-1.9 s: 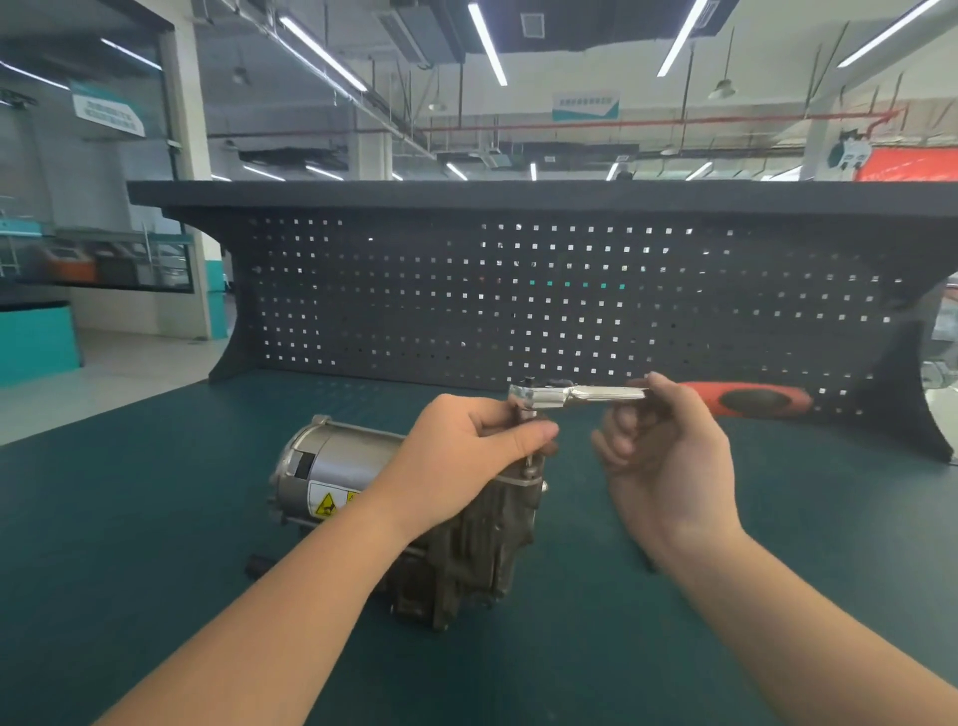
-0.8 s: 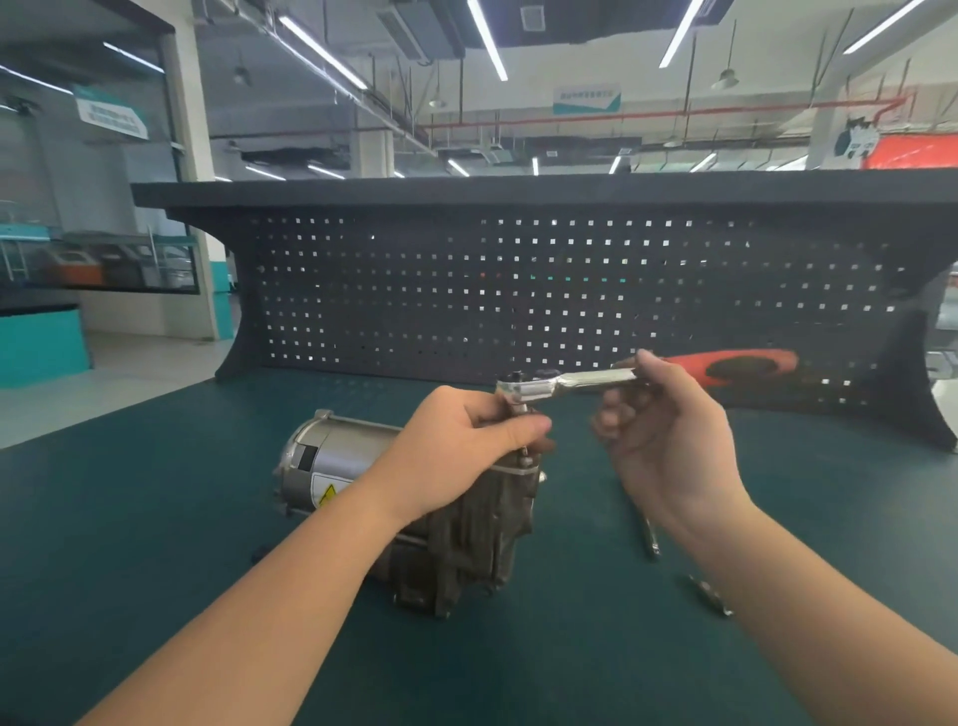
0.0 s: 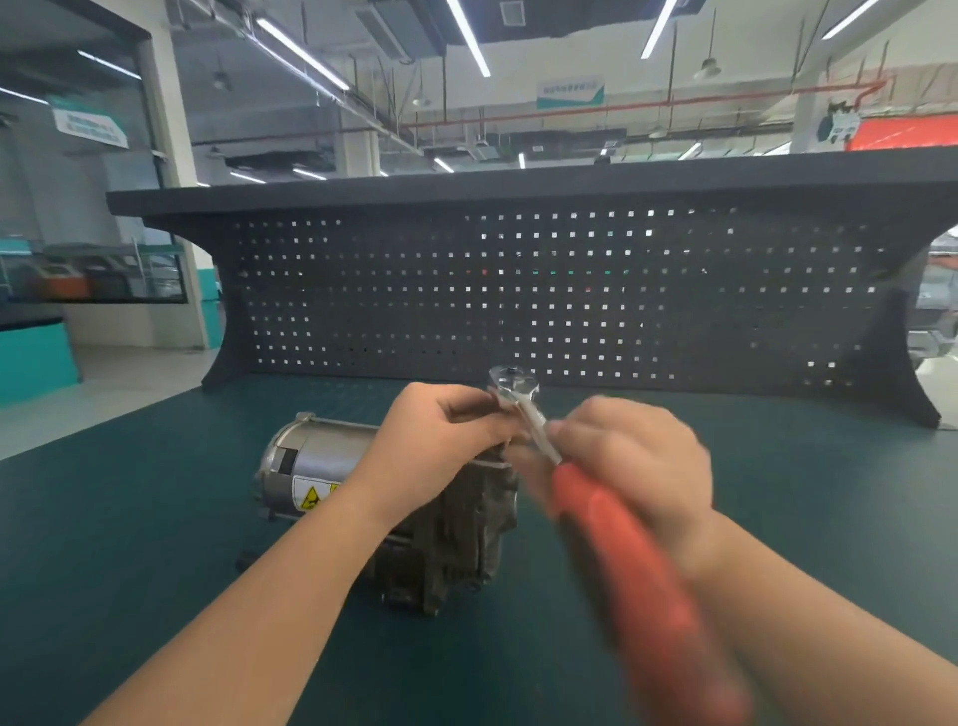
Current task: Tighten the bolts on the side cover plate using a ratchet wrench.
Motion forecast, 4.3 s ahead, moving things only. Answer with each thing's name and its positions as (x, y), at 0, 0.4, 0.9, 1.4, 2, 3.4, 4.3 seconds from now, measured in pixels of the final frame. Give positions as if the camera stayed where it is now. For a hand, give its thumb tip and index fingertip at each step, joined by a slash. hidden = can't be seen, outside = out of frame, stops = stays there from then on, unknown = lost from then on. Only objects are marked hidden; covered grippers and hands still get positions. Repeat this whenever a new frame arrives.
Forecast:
red-handled ratchet wrench: (576, 491) (642, 372) (626, 359) (644, 410) (656, 394) (567, 507) (647, 365)
left hand: (536, 418)/(542, 411) (516, 402)/(529, 422) (517, 410)/(528, 434) (519, 412)/(534, 424) (525, 414)/(534, 431) (531, 428)/(534, 432) (521, 408)/(529, 428)
right hand: (510, 424)/(530, 430) (612, 344)/(619, 367) (605, 340)/(619, 362) (554, 389)/(571, 400) (593, 351)/(605, 385) (508, 433)/(520, 452) (605, 341)/(618, 361)

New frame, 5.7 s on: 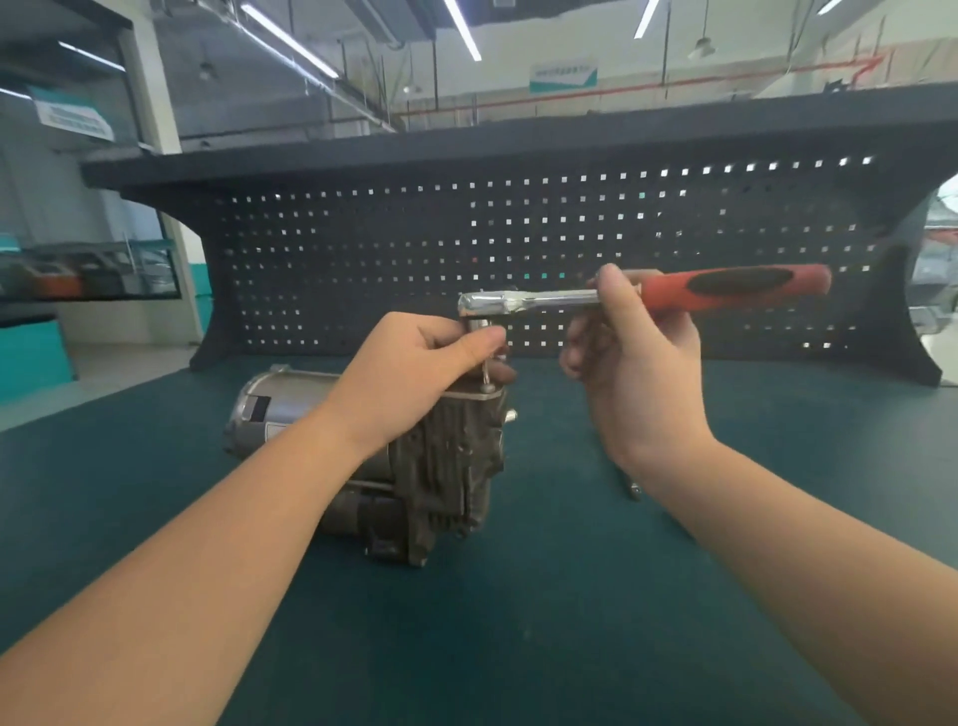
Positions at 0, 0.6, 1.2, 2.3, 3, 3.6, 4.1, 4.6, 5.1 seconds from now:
red-handled ratchet wrench: (641, 293) (609, 310) (578, 404) (583, 338) (565, 328) (529, 296) (447, 312) (441, 320) (415, 337)
metal compressor with cover plate: (377, 461) (377, 461) (377, 461) (348, 448) (338, 434) (333, 424) (307, 416) stops
left hand: (506, 336)/(513, 358) (517, 336)/(524, 363) (509, 338)/(526, 350) (478, 412)/(460, 335) (479, 407)/(460, 362) (480, 401)/(465, 318) (450, 324)/(445, 315) (451, 333)/(447, 326) (440, 332)/(448, 326)
right hand: (598, 268)/(605, 290) (586, 294)/(589, 305) (513, 348)/(514, 374) (544, 308)/(546, 337) (527, 303)/(531, 319) (482, 262)/(499, 296) (405, 252)/(431, 314) (377, 279)/(390, 281) (381, 280)/(398, 277)

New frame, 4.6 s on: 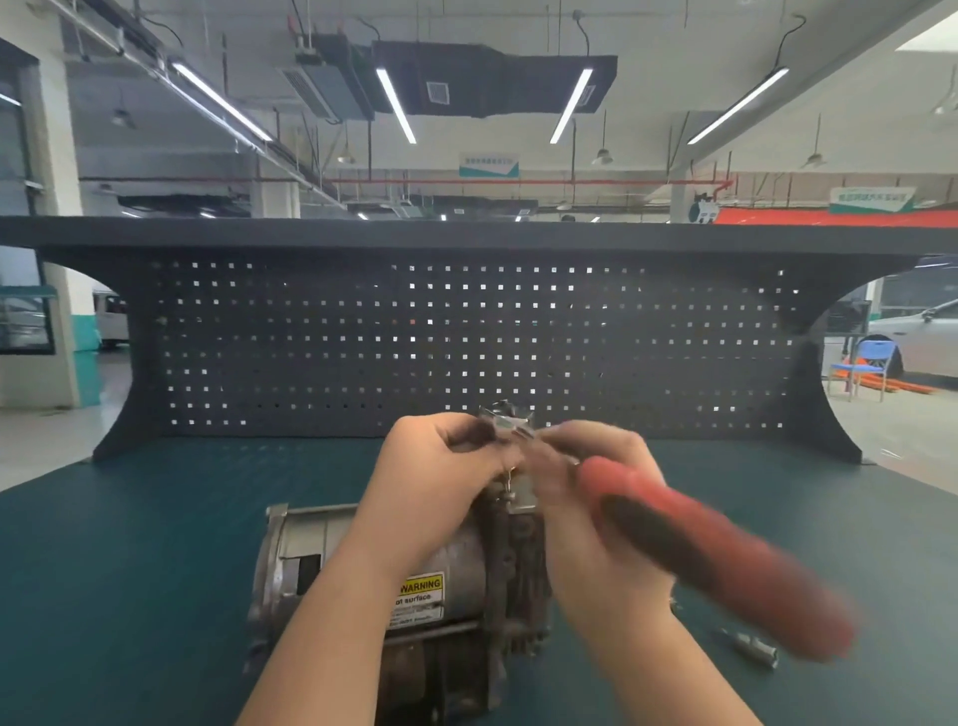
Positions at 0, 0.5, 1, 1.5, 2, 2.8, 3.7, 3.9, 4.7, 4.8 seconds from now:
red-handled ratchet wrench: (606, 484) (556, 494) (610, 483) (566, 516) (601, 481) (662, 443) (585, 490) (657, 456) (657, 421) (539, 510)
left hand: (531, 461)/(536, 457) (537, 468)/(540, 458) (532, 451)/(542, 432) (536, 475)/(539, 475) (523, 451)/(543, 471) (528, 450)/(536, 459) (552, 467)/(553, 456) (525, 452)/(540, 454) (545, 453)/(549, 455) (533, 467)/(538, 490)
right hand: (520, 430)/(525, 429) (518, 428)/(515, 416) (537, 447)/(524, 440) (467, 464)/(466, 476) (527, 433)/(528, 433) (596, 395)/(584, 410) (533, 413)/(522, 456) (600, 397)/(596, 418) (575, 383)/(583, 408) (471, 464)/(472, 481)

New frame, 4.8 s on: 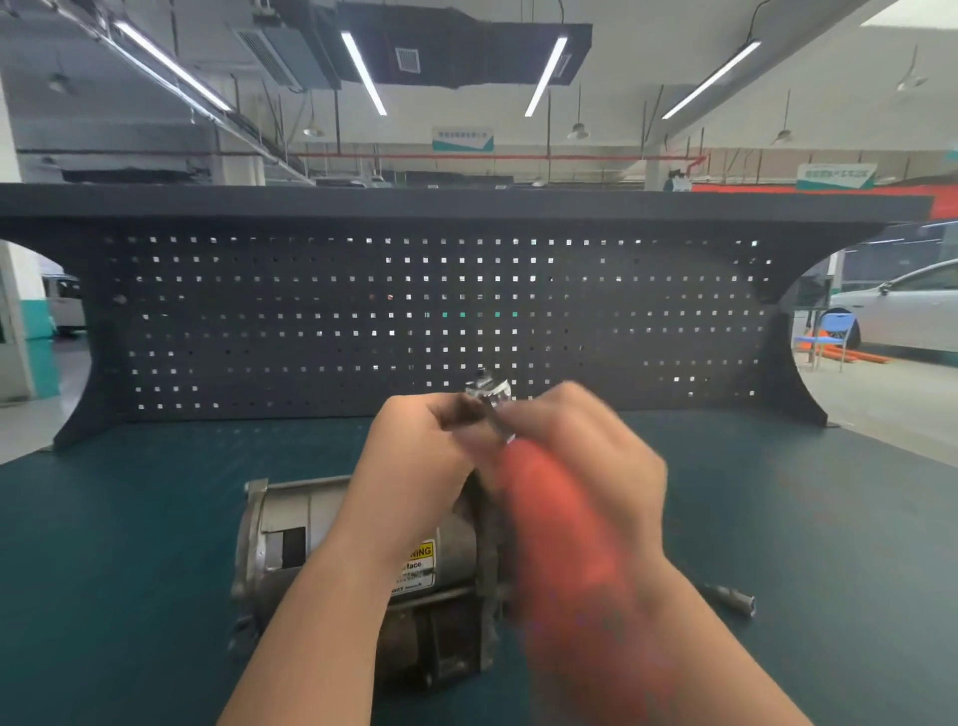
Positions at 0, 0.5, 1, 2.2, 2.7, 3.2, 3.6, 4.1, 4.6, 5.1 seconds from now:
red-handled ratchet wrench: (531, 472) (640, 397) (662, 375) (579, 440) (647, 391) (664, 378) (628, 384) (661, 385) (668, 405) (610, 450)
left hand: (523, 431)/(529, 452) (542, 424)/(543, 413) (528, 414)/(536, 423) (525, 427)/(539, 429) (539, 419)/(541, 418) (525, 411)/(536, 420) (526, 410)/(541, 421) (523, 415)/(534, 426) (517, 414)/(532, 428) (527, 422)/(533, 433)
right hand: (460, 428)/(462, 445) (569, 361)/(577, 382) (599, 343)/(601, 369) (495, 391)/(485, 430) (567, 358)/(575, 383) (608, 350)/(620, 376) (621, 360)/(609, 375) (630, 347)/(621, 374) (606, 352)/(599, 374) (527, 385)/(529, 418)

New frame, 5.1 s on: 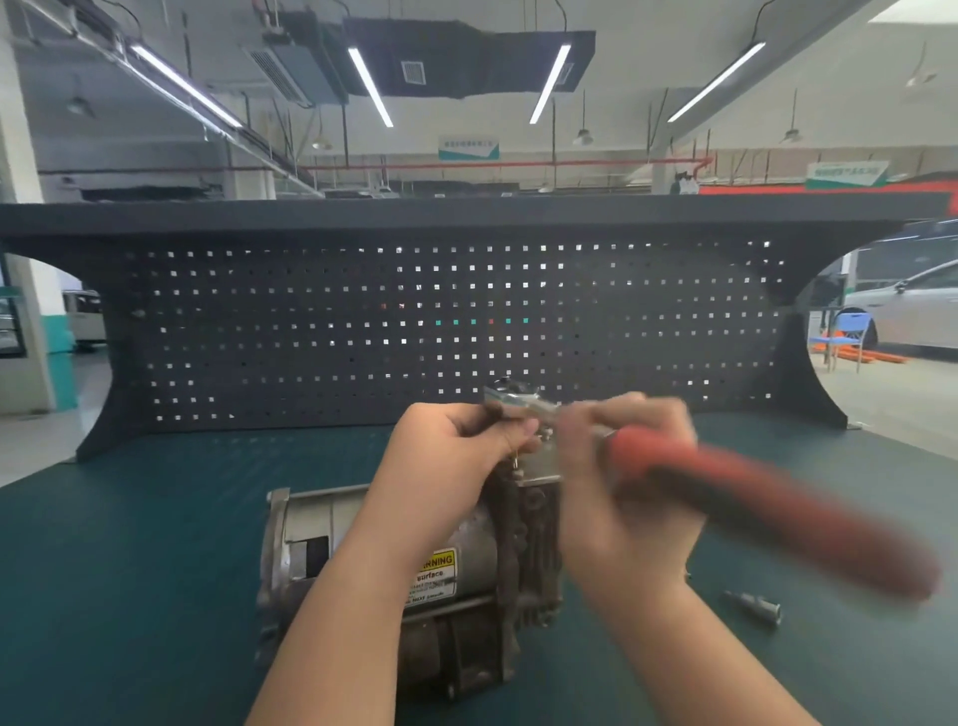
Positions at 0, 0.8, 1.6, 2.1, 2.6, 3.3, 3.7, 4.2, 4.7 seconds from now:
red-handled ratchet wrench: (632, 452) (675, 389) (684, 385) (719, 393) (677, 401) (622, 402) (630, 401) (686, 425) (600, 511)
metal compressor with cover plate: (421, 570) (421, 570) (421, 570) (429, 569) (448, 558) (427, 558) (438, 570) stops
left hand: (545, 427)/(551, 437) (544, 416)/(550, 433) (549, 415)/(552, 412) (590, 450)/(519, 407) (496, 430)/(528, 452) (477, 429)/(484, 461) (434, 449)/(501, 439) (453, 435)/(499, 429) (532, 452)/(528, 431)
right hand: (547, 390)/(551, 422) (639, 356)/(649, 381) (640, 352)/(636, 387) (701, 358)/(699, 377) (667, 374)/(670, 398) (616, 371)/(614, 401) (623, 371)/(627, 403) (640, 377)/(640, 419) (531, 417)/(515, 419)

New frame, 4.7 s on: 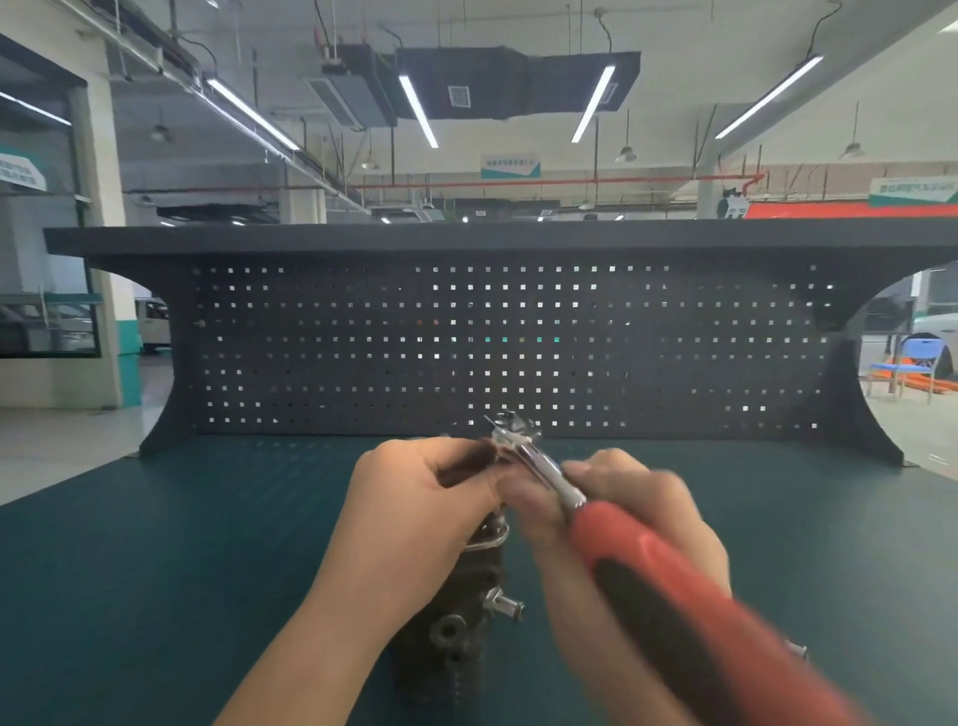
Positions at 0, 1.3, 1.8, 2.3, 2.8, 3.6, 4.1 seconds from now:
red-handled ratchet wrench: (599, 531) (640, 430) (622, 431) (663, 451) (609, 528) (631, 426) (629, 431)
left hand: (539, 471)/(538, 451) (525, 461)/(534, 474) (526, 459)/(535, 476) (523, 472)/(518, 475) (522, 469)/(526, 459) (515, 464)/(529, 464) (520, 466)/(534, 461)
right hand: (539, 438)/(521, 440) (617, 396)/(619, 422) (623, 399)/(618, 428) (609, 386)/(592, 406) (516, 402)/(533, 487) (632, 402)/(634, 422) (639, 398)/(626, 418)

